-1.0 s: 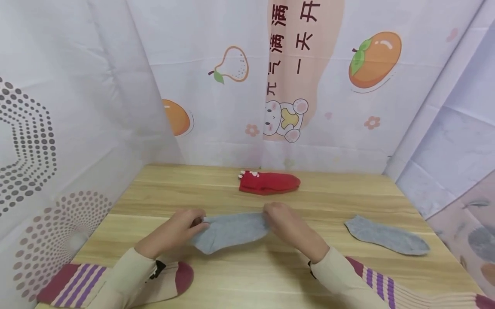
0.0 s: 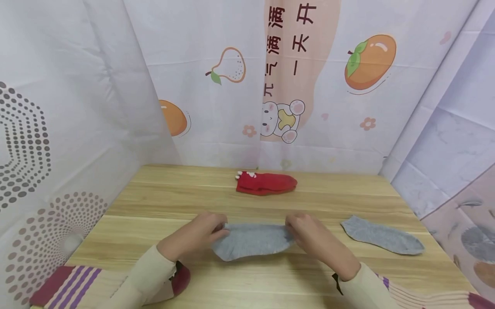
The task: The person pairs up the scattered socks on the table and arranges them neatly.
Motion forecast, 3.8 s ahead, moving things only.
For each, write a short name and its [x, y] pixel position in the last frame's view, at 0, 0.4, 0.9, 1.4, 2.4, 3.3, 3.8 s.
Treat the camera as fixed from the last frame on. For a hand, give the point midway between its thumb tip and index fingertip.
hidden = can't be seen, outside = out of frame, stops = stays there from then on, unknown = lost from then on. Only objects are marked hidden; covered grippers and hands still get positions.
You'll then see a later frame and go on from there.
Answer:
gray ankle sock: [253, 240] [255, 248] [255, 254] [255, 256] [260, 257] stops
left hand: [224, 237] [229, 243] [230, 249] [230, 252] [232, 237] [289, 220] [325, 217]
right hand: [288, 233] [291, 240] [289, 244] [288, 247] [292, 237] [355, 224] [397, 225]

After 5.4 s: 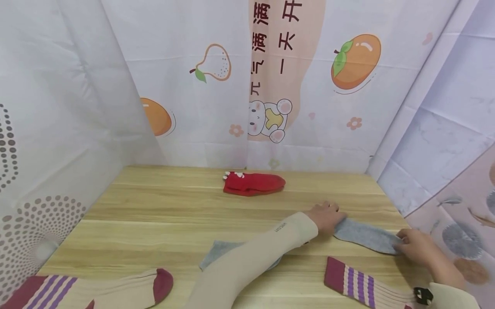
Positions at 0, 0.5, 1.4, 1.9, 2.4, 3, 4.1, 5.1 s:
gray ankle sock: [367, 237] [363, 239] [358, 230] [347, 224] [332, 224] [308, 226] [267, 235] [240, 251]
left hand: [343, 225] [339, 226] [333, 217] [324, 209] [305, 213] [282, 215] [243, 228] [212, 245]

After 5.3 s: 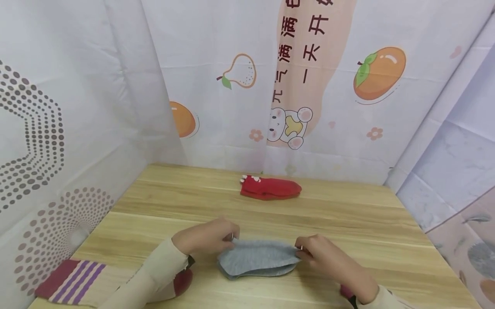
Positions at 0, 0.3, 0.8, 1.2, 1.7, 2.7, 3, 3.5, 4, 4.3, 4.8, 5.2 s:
gray ankle sock: [259, 257] [259, 260] [259, 261] [262, 259] [262, 258] [270, 224] [271, 217] [271, 207] stops
left hand: [232, 248] [232, 254] [238, 241] [245, 274] [246, 280] [255, 240] [257, 230] [257, 221] [257, 220] [244, 223] [202, 237] [169, 253]
right hand: [296, 257] [296, 261] [297, 255] [276, 271] [275, 277] [278, 238] [279, 229] [279, 219] [276, 220] [265, 226] [234, 243] [217, 255]

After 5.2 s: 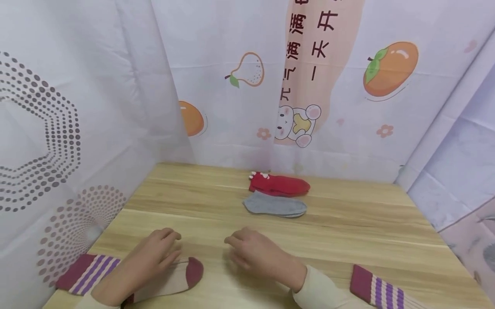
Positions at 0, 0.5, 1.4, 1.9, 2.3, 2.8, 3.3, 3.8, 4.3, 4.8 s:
cream sock with purple stripes: [159, 282] [159, 282] [159, 282] [159, 282] [159, 282] [159, 282] [159, 282] [159, 282] [142, 281] [145, 280]
left hand: [180, 249] [219, 271] [209, 279] [206, 280] [200, 281] [199, 283] [167, 264] [127, 262] [108, 264] [101, 269]
right hand: [226, 251] [231, 261] [247, 270] [247, 272] [247, 273] [241, 271] [207, 271] [191, 274] [196, 276] [196, 277]

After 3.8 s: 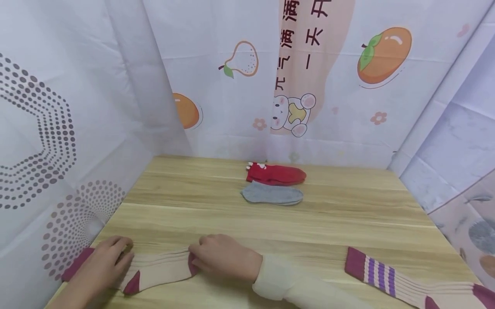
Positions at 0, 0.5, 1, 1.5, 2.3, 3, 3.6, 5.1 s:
cream sock with purple stripes: [141, 270] [139, 270] [141, 270] [154, 266] [186, 258] [203, 253] [218, 250] [248, 246]
left hand: [128, 254] [109, 256] [103, 261] [107, 258] [133, 256] [152, 253] [170, 249] [201, 245]
right hand: [190, 264] [196, 265] [196, 267] [210, 260] [241, 249] [256, 245] [269, 241] [301, 238]

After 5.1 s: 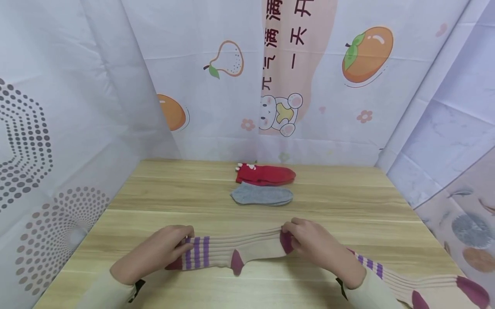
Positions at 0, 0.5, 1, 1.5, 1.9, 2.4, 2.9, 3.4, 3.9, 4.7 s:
cream sock with purple stripes: [234, 250] [246, 249] [251, 249] [256, 254] [254, 258] [256, 261] [263, 264] [262, 264] [274, 265] [274, 265]
left hand: [188, 250] [202, 247] [211, 245] [215, 248] [215, 250] [217, 250] [223, 251] [223, 252] [227, 244] [277, 251]
right hand: [290, 239] [300, 239] [306, 240] [307, 245] [307, 249] [309, 249] [316, 255] [316, 253] [335, 248] [374, 253]

